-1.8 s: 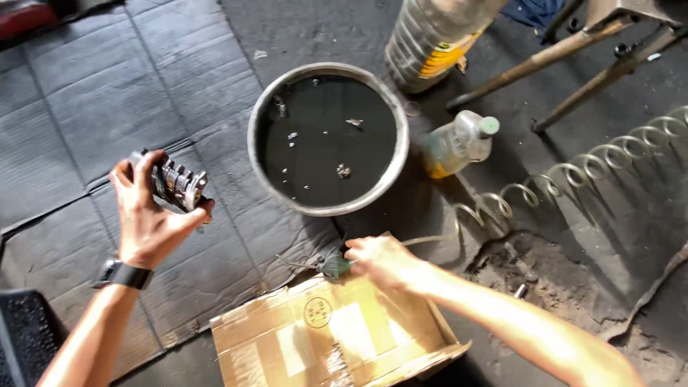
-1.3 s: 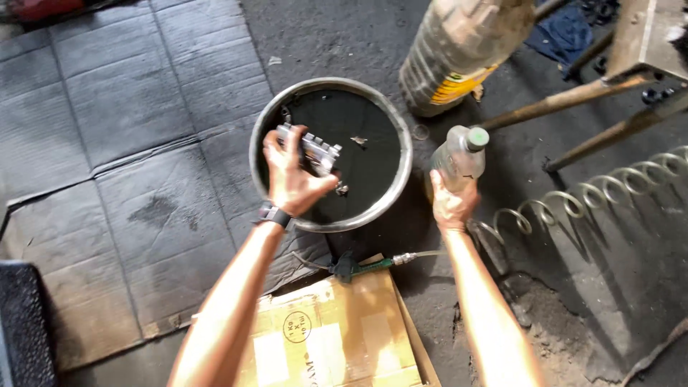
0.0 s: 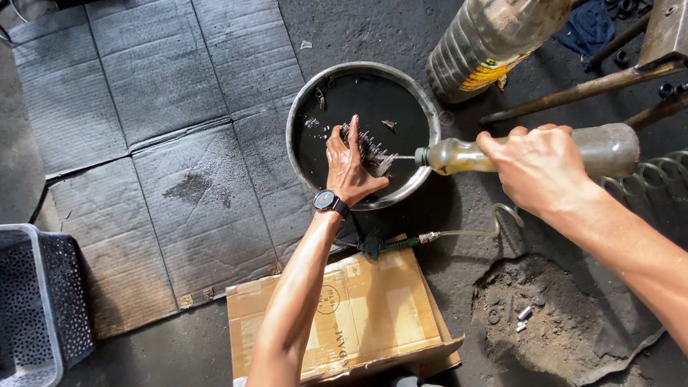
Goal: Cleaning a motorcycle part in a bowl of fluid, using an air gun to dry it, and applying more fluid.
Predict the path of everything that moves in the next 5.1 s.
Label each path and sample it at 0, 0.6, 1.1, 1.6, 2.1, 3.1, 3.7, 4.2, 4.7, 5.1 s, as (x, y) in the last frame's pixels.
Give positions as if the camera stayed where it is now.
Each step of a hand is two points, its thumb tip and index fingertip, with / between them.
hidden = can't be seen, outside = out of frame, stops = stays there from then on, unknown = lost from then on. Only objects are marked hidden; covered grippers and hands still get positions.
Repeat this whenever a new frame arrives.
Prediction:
stack of shiny metal rocker arms: (368, 151) (369, 152) (369, 151) (376, 155) (372, 153) (371, 146) (358, 152) (357, 144) (371, 141) (382, 107)
small plastic squirt bottle with green cap: (529, 154) (539, 161) (529, 177) (521, 163) (533, 181) (531, 180) (531, 170) (522, 183) (516, 188) (484, 161)
left hand: (385, 181)/(351, 115) (383, 178)/(351, 116) (384, 177)/(348, 117) (392, 183)/(358, 118) (388, 178)/(355, 128) (388, 164)/(356, 127) (367, 159)/(362, 130) (366, 138)/(355, 127) (363, 112)/(369, 126) (401, 108)/(373, 89)
right hand: (513, 157)/(495, 129) (517, 168)/(504, 151) (510, 178)/(495, 158) (501, 162)/(488, 139) (513, 180)/(497, 160) (520, 184)/(499, 158) (513, 175)/(500, 153) (511, 190)/(495, 165) (506, 192)/(494, 169) (472, 179)/(482, 152)

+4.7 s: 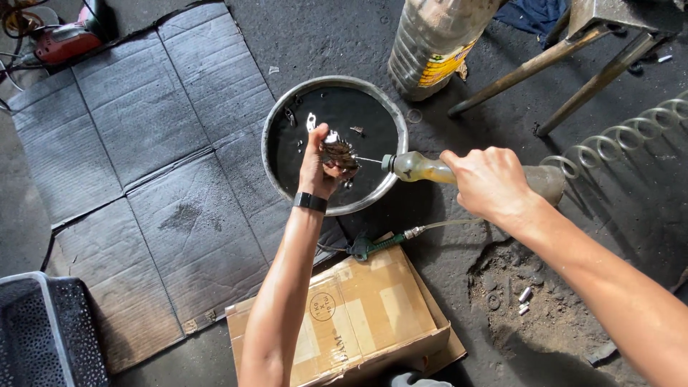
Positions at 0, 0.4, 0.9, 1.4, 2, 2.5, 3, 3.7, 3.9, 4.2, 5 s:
stack of shiny metal rocker arms: (335, 152) (338, 119) (348, 112) (341, 113) (221, 117) (187, 179) (199, 181) (212, 186) (211, 186) (222, 184) (210, 180)
green air blow gun: (368, 247) (368, 247) (368, 247) (371, 243) (386, 247) (268, 206) (265, 196) (252, 197) (252, 194) (255, 180) (269, 198)
small plastic squirt bottle with green cap: (475, 175) (448, 154) (447, 136) stops
left hand: (322, 126)/(332, 138) (353, 117)/(328, 104) (368, 140)/(326, 80) (361, 139)/(311, 82) (252, 134)/(190, 101) (220, 194)/(163, 163) (228, 196)/(172, 165) (237, 203)/(182, 163) (241, 204)/(183, 161) (248, 202)/(188, 158) (234, 198)/(181, 164)
right hand: (467, 180)/(452, 160) (438, 174)/(443, 147) (435, 161)/(467, 143) (394, 248)/(384, 240) (384, 264)/(383, 249) (259, 225)/(277, 230) (254, 217)/(282, 231) (242, 207)/(266, 222) (244, 204)/(268, 218) (240, 196)/(263, 209) (262, 208)/(288, 221)

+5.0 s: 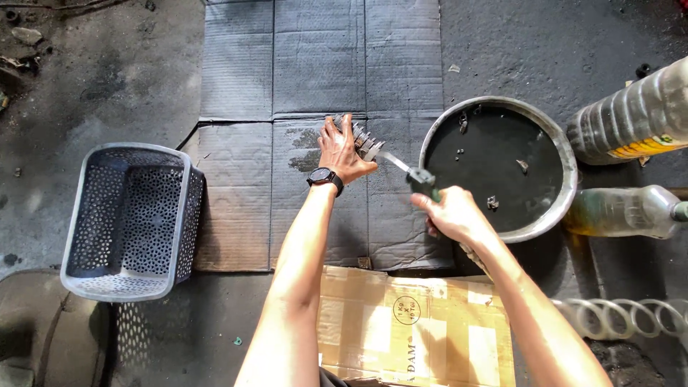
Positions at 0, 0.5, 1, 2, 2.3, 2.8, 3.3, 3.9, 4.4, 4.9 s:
stack of shiny metal rocker arms: (361, 139) (357, 130) (356, 133) (354, 138) (353, 138) (342, 140) (340, 140) (340, 154) (343, 159) (341, 151)
green air blow gun: (421, 183) (420, 193) (425, 191) (405, 188) (400, 178) (408, 194) (415, 189) (418, 183) (405, 181) (407, 175)
left hand: (372, 165)/(346, 112) (371, 145)/(335, 108) (371, 136)/(336, 113) (367, 119)/(364, 136) (367, 116)/(367, 137) (350, 106)/(350, 125) (346, 107)/(347, 120) (354, 143)/(346, 140) (355, 148)/(352, 147) (344, 138)/(348, 140)
right hand: (416, 190)/(431, 214) (414, 207)/(434, 221) (413, 212)/(432, 215) (399, 204)/(417, 205) (395, 188)/(417, 194) (405, 199)/(421, 204) (405, 204)/(421, 214) (409, 194)/(429, 203) (401, 199)/(416, 204) (401, 183)/(417, 191)

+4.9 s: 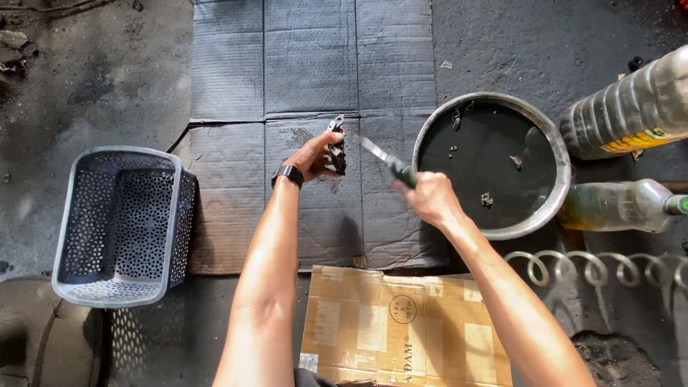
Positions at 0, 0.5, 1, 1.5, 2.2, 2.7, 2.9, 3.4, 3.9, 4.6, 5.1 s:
stack of shiny metal rocker arms: (335, 148) (327, 141) (331, 140) (330, 144) (327, 137) (318, 129) (299, 111) (96, 199) (141, 185) stops
green air blow gun: (402, 172) (392, 195) (399, 192) (384, 168) (393, 198) (392, 194) (381, 201) (365, 245) (395, 294) (442, 278) (442, 278)
left hand: (339, 136)/(343, 139) (321, 122)/(330, 135) (322, 123)/(336, 125) (323, 126)/(337, 127) (319, 121)/(336, 124) (312, 111)/(321, 119) (287, 94)/(291, 91) (102, 202)/(51, 188) (336, 198)/(327, 151) (438, 170)/(428, 152) (443, 170)/(440, 166)
right hand: (396, 179)/(413, 187) (386, 202)/(405, 211) (390, 206)/(405, 212) (378, 178)/(395, 185) (385, 208)/(399, 211) (384, 209)/(398, 209) (378, 220)/(379, 211) (375, 261)/(374, 243) (418, 301)/(410, 277) (492, 185)/(492, 180) (469, 162)/(474, 153)

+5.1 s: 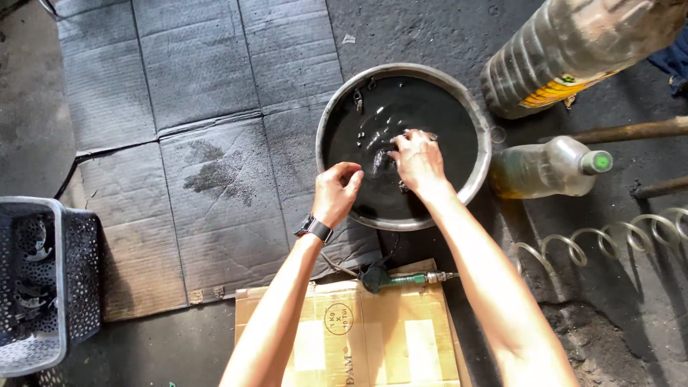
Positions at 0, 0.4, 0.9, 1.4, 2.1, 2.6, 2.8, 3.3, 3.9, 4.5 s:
bunch of dark oily metal rocker arms: hidden (416, 153) (393, 161) (360, 158) (384, 175) (383, 188) (382, 181) (382, 169) (373, 163) (368, 161)
left hand: (361, 173)/(359, 168) (378, 174)/(378, 169) (401, 170)/(397, 151) (361, 154)/(357, 149) (384, 172)/(386, 161) (392, 183)/(387, 176) (389, 182)/(386, 174) (385, 165)/(388, 159) (382, 165)/(380, 152) (376, 159)/(375, 148)
right hand: (393, 156)/(397, 145) (419, 162)/(416, 144) (406, 152)/(403, 137) (388, 171)/(392, 156) (391, 162)/(389, 143) (366, 155)/(359, 136) (375, 147)/(381, 133) (400, 158)/(404, 150) (395, 97)/(407, 77) (418, 90)/(425, 81)

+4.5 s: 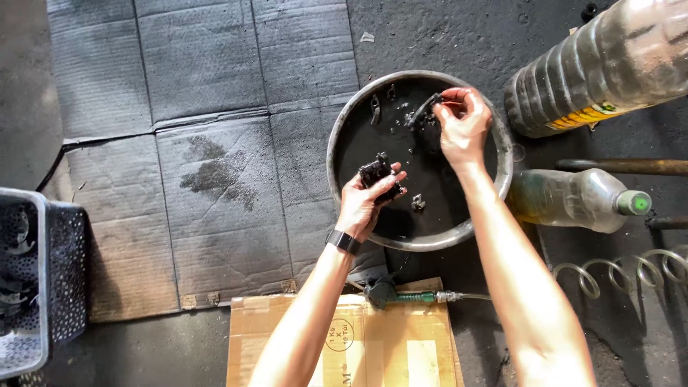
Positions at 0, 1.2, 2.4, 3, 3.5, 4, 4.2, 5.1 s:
bunch of dark oily metal rocker arms: (380, 178) (409, 177) (372, 190) (384, 187) (400, 200) (375, 181) (372, 183) (392, 188)
left hand: (389, 178)/(388, 164) (382, 156)/(413, 159) (343, 163)/(380, 163) (351, 157)/(390, 159) (350, 151)/(403, 174) (323, 150)/(389, 149) (321, 155)/(383, 151) (342, 155)/(405, 161)
right hand: (439, 105)/(447, 95) (400, 191)/(437, 157) (406, 151)/(416, 141) (437, 155)/(443, 136) (388, 188)/(386, 172) (409, 183)/(410, 170) (428, 172)/(416, 161) (425, 149)/(427, 149)

